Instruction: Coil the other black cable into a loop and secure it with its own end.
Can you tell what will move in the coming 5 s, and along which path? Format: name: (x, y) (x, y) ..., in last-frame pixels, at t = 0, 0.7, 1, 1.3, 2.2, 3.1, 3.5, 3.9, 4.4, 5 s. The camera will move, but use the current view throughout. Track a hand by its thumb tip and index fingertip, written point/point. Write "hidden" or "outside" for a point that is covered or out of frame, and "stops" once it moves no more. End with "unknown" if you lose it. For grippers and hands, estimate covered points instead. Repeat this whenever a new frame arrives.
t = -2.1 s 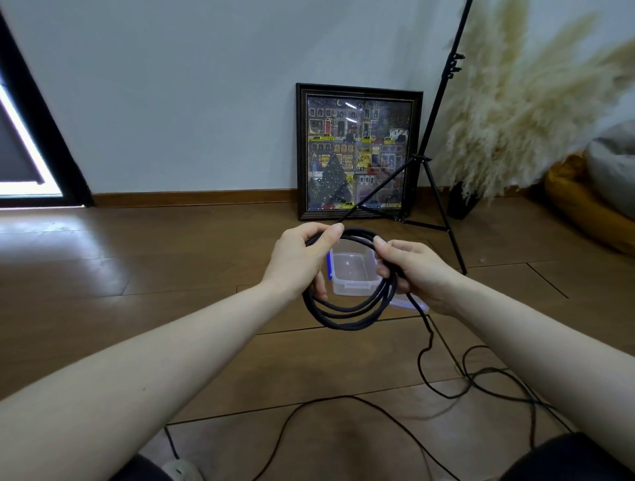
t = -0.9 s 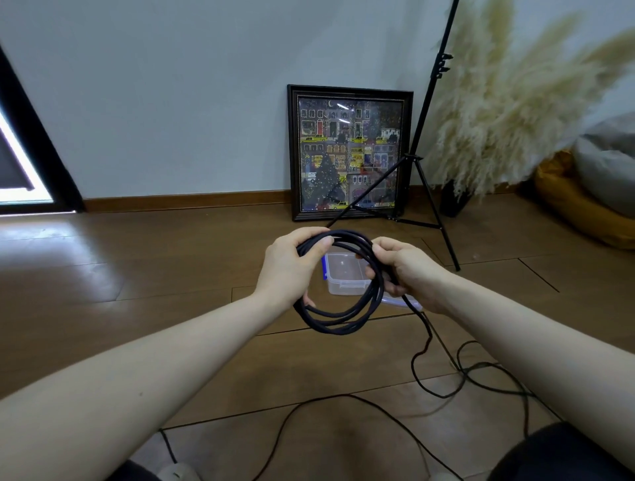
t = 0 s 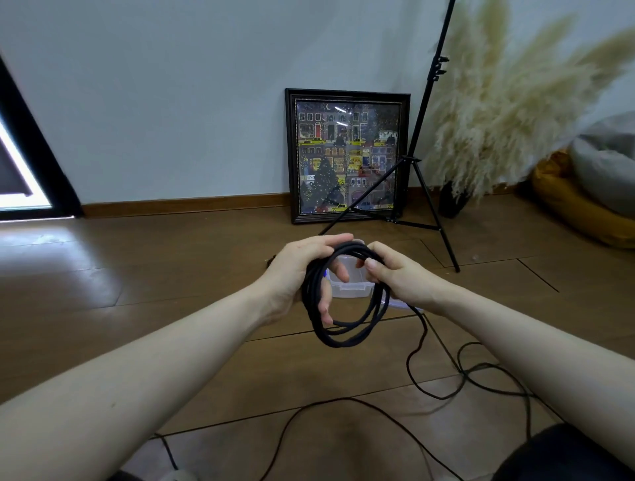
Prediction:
long black cable: (344, 337) (333, 333) (313, 296) (279, 254) (281, 296) (323, 324) (328, 317) (345, 336) (343, 321) (340, 327)
left hand: (330, 249)/(354, 236) (340, 251)/(354, 242) (283, 224)/(293, 213) (237, 224)/(243, 213) (280, 237)/(277, 224) (335, 257)/(343, 242) (332, 251)/(338, 236) (360, 261)/(366, 271) (335, 235)/(346, 230) (310, 229)/(321, 222)
right hand: (364, 259)/(355, 264) (355, 269)/(348, 268) (386, 292)/(393, 301) (402, 285)/(416, 297) (386, 271)/(391, 265) (326, 300)/(332, 285) (359, 268)/(366, 273) (364, 256)/(370, 256) (376, 251)/(355, 273) (362, 270)/(352, 268)

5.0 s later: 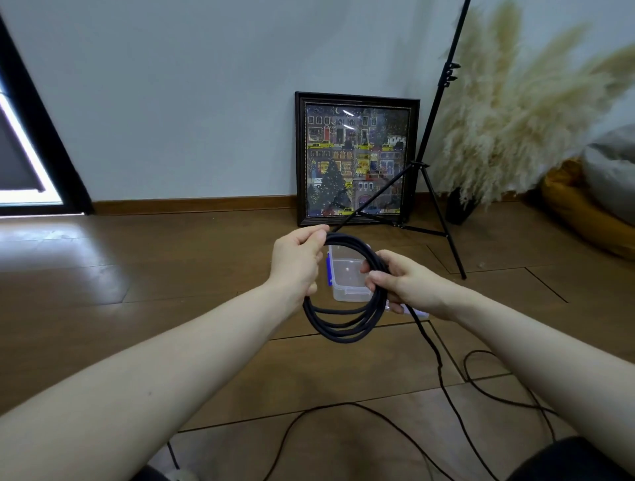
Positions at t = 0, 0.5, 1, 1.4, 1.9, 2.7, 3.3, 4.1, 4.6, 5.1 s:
long black cable: (347, 331) (351, 327) (353, 329) (354, 334) (345, 324) (265, 269) (279, 300) (351, 352) (357, 363) (356, 356)
left hand: (320, 232)/(331, 226) (337, 241)/(345, 224) (338, 243)/(345, 233) (338, 246)/(343, 231) (326, 244)/(327, 221) (211, 227)/(212, 212) (274, 244)/(267, 230) (342, 257)/(352, 250) (350, 261)/(371, 261) (349, 254)/(355, 257)
right hand: (370, 275)/(361, 273) (378, 265)/(365, 261) (369, 276)/(363, 256) (376, 289)/(361, 255) (366, 285)/(362, 260) (420, 292)/(434, 303) (386, 277)/(389, 278) (351, 258)/(362, 264) (365, 256)/(359, 264) (356, 282)/(367, 282)

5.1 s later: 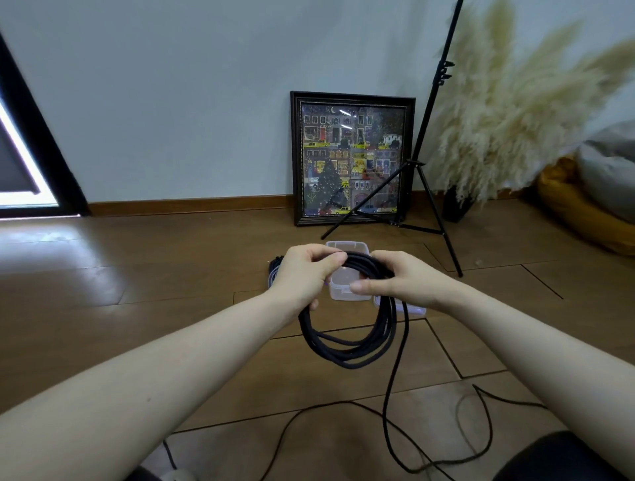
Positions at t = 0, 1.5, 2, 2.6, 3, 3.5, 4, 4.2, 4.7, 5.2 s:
long black cable: (349, 354) (342, 326) (336, 325) (286, 273) (269, 274) (277, 290) (313, 320) (318, 329) (335, 337) (337, 342)
left hand: (342, 253)/(347, 256) (320, 229)/(329, 248) (320, 228)/(308, 255) (243, 221)/(245, 235) (227, 224)/(237, 230) (263, 232)/(272, 240) (311, 247)/(317, 260) (324, 251)/(327, 267) (344, 253)/(340, 274) (347, 250)/(340, 271)
right hand: (348, 281)/(360, 281) (365, 268)/(357, 269) (360, 271)/(356, 282) (412, 298)/(424, 297) (420, 286)/(429, 282) (395, 276)/(397, 279) (341, 290)/(341, 291) (326, 289)/(327, 289) (324, 277)/(346, 269) (338, 265)/(347, 259)

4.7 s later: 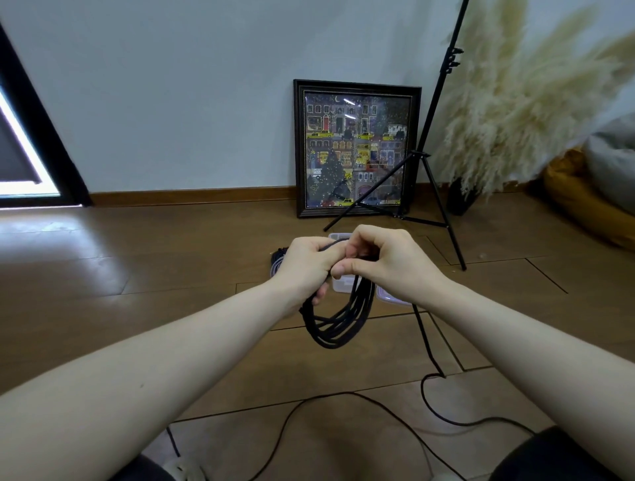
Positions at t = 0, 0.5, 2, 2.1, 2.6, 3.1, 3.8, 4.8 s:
long black cable: (339, 329) (342, 333) (345, 331) (345, 328) (353, 328) (351, 321) (346, 311) (282, 250)
left hand: (349, 244)/(345, 265) (353, 241)/(345, 262) (326, 230)/(331, 218) (325, 229)/(331, 217) (339, 233)/(346, 216) (330, 225)/(334, 213) (319, 225)/(322, 211) (220, 204)/(222, 196)
right hand: (329, 268)/(351, 260) (343, 256)/(353, 250) (359, 270)/(357, 265) (361, 268)/(360, 260) (370, 225)/(361, 264) (360, 258)/(364, 274) (379, 281)/(362, 255) (410, 285)/(417, 281)

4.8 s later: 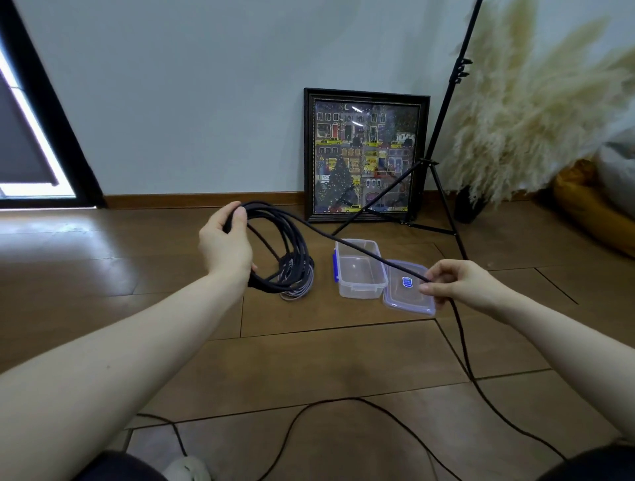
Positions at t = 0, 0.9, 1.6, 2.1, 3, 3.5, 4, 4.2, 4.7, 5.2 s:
long black cable: (294, 254) (328, 310) (343, 330) (340, 316) (359, 342) (359, 345) (360, 362) (359, 351) (363, 322) (367, 327)
left hand: (235, 208)/(237, 200) (321, 237)/(320, 226) (347, 243)/(350, 234) (327, 229)/(331, 223) (363, 244)/(369, 240) (369, 234)/(382, 244) (370, 271)/(386, 254) (365, 261)/(374, 248) (345, 231)/(347, 223) (355, 252)/(354, 242)
right hand: (418, 291)/(425, 287) (376, 290)/(376, 294) (337, 298)/(344, 283) (370, 275)/(373, 276) (370, 260)/(373, 267) (376, 242)/(376, 252) (385, 247)/(358, 255) (375, 256)/(370, 280) (383, 288)/(385, 287) (387, 264)/(385, 267)

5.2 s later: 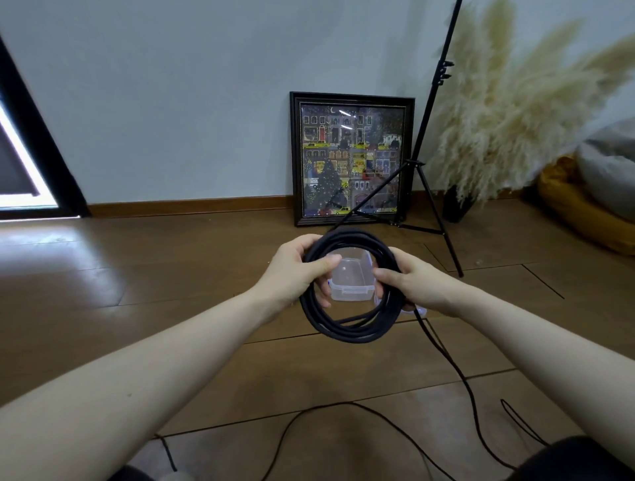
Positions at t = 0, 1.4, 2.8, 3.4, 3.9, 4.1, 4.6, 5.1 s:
long black cable: (353, 332) (347, 328) (347, 326) (347, 322) (321, 273) (297, 265) (276, 268) (306, 297)
left hand: (339, 257)/(339, 246) (323, 235)/(324, 215) (324, 235)/(339, 220) (322, 233)/(325, 214) (263, 219)/(267, 204) (231, 219)/(233, 206) (227, 220)/(225, 206) (293, 237)/(291, 218)
right hand: (373, 268)/(370, 270) (376, 246)/(357, 235) (376, 241)/(356, 253) (380, 238)/(359, 252) (382, 289)/(388, 296) (402, 297)/(410, 299) (414, 286)/(419, 284) (368, 286)/(366, 286)

